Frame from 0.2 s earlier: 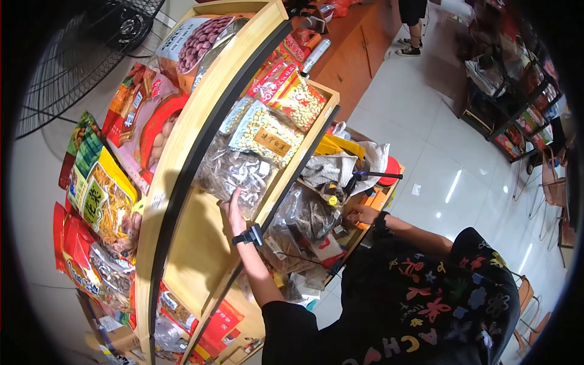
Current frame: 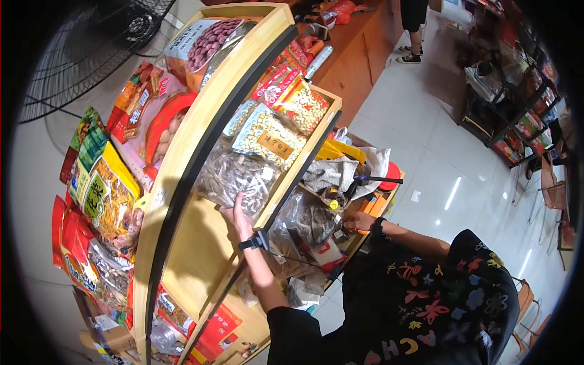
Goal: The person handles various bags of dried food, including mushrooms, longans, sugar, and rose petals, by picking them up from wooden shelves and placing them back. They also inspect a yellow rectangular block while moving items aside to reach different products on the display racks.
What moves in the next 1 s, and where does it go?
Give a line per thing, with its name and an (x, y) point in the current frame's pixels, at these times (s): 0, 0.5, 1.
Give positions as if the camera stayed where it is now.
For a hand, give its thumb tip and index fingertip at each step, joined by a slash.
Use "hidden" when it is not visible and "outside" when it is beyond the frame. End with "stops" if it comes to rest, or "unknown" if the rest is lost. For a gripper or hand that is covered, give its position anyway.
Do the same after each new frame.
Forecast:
clear bag of dried mushrooms: (237, 180) (233, 211) (236, 211)
left hand: (240, 195)/(229, 196) (234, 228)/(235, 235) (227, 229)/(235, 230)

